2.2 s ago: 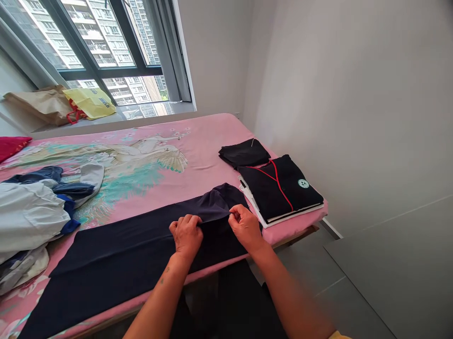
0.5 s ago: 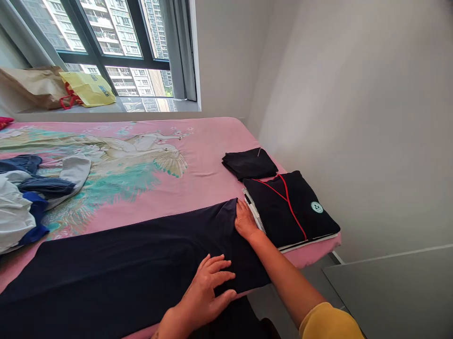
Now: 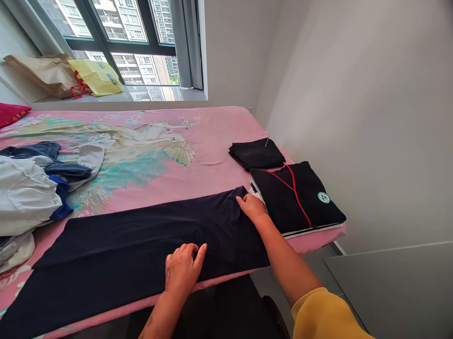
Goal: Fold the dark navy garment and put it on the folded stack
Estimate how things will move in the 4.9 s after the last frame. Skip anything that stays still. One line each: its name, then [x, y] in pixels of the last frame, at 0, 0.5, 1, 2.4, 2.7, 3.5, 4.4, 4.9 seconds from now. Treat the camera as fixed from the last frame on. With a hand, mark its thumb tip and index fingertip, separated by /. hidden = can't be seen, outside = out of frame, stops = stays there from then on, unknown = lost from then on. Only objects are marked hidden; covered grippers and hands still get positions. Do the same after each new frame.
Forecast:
dark navy garment: [149, 252] [149, 253] [153, 243] [145, 253] [146, 254] [143, 255] [146, 256] [144, 251]
left hand: [204, 245]/[199, 252] [188, 242]/[189, 237] [200, 209]/[206, 203] [190, 249]/[198, 246] [190, 249]/[195, 249] [227, 263]/[231, 259] [216, 234]/[224, 232] [220, 233]/[218, 216]
right hand: [238, 196]/[243, 201] [244, 196]/[243, 201] [240, 194]/[238, 191] [239, 202]/[234, 192] [237, 201]/[234, 192] [237, 201]/[234, 191] [245, 193]/[238, 185] [235, 210]/[233, 200]

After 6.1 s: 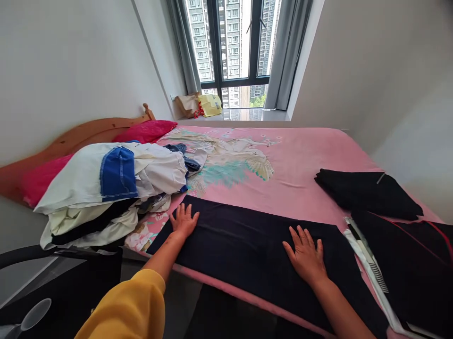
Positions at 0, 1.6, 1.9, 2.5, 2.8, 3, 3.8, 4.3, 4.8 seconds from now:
dark navy garment: [251, 252] [242, 253] [239, 249] [240, 249] [240, 248] [237, 248] [259, 258] stops
right hand: [286, 243]/[291, 228] [212, 250]/[209, 237] [171, 230]/[174, 219] [170, 227]/[177, 216] [168, 220]/[176, 212] [187, 223]/[191, 211] [217, 216]/[228, 209] [219, 216]/[229, 207] [223, 241]/[223, 239]

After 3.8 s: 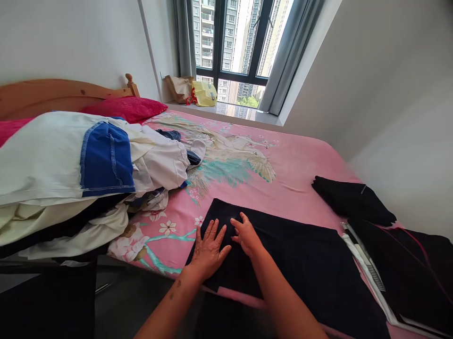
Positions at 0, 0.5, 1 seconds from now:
left hand: [226, 245]/[225, 225] [205, 283]/[214, 271] [219, 271]/[216, 270]
right hand: [233, 217]/[239, 209] [233, 216]/[239, 206] [238, 245]/[236, 242]

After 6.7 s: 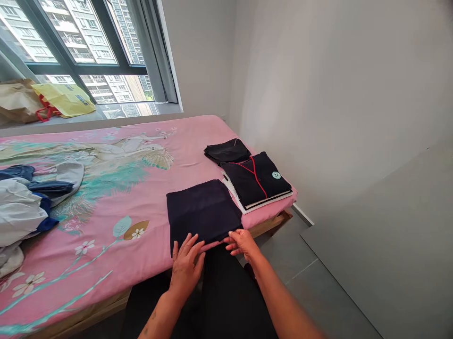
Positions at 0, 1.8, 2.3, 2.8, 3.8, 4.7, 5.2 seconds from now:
dark navy garment: [202, 214] [201, 213] [195, 210] [180, 223] [174, 239] stops
left hand: [201, 253]/[204, 242] [229, 230]/[229, 212] [221, 213]/[225, 209] [158, 210]/[169, 210] [146, 278]/[152, 275] [137, 256]/[137, 253] [144, 233]/[142, 239]
right hand: [228, 230]/[230, 235] [235, 224]/[235, 227] unknown

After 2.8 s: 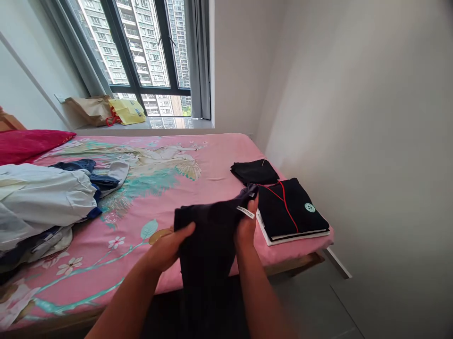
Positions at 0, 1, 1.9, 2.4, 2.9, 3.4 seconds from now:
dark navy garment: [211, 240] [197, 254] [197, 256] [198, 254] stops
left hand: [194, 223]/[202, 225] [167, 289]/[171, 286] [162, 262]/[162, 259] [171, 240]/[168, 245] [170, 240]/[165, 246] [167, 216]/[165, 223]
right hand: [243, 201]/[246, 190] [228, 280]/[227, 279] [233, 251]/[234, 248] [228, 233]/[230, 239] [230, 230]/[232, 237] [226, 210]/[227, 217]

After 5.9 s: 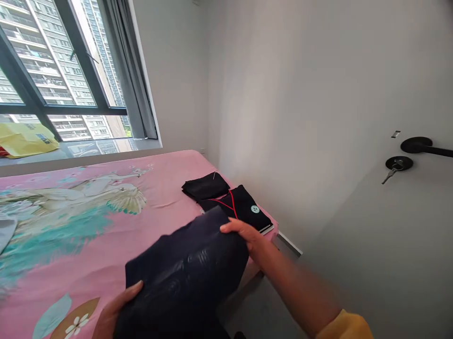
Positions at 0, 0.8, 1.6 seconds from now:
dark navy garment: [184, 275] [238, 210] [237, 215]
left hand: [154, 269]/[163, 262] [232, 222]/[227, 225] [232, 237]/[227, 238]
right hand: [222, 231]/[215, 224] [260, 201]/[262, 207] [268, 212]/[269, 215]

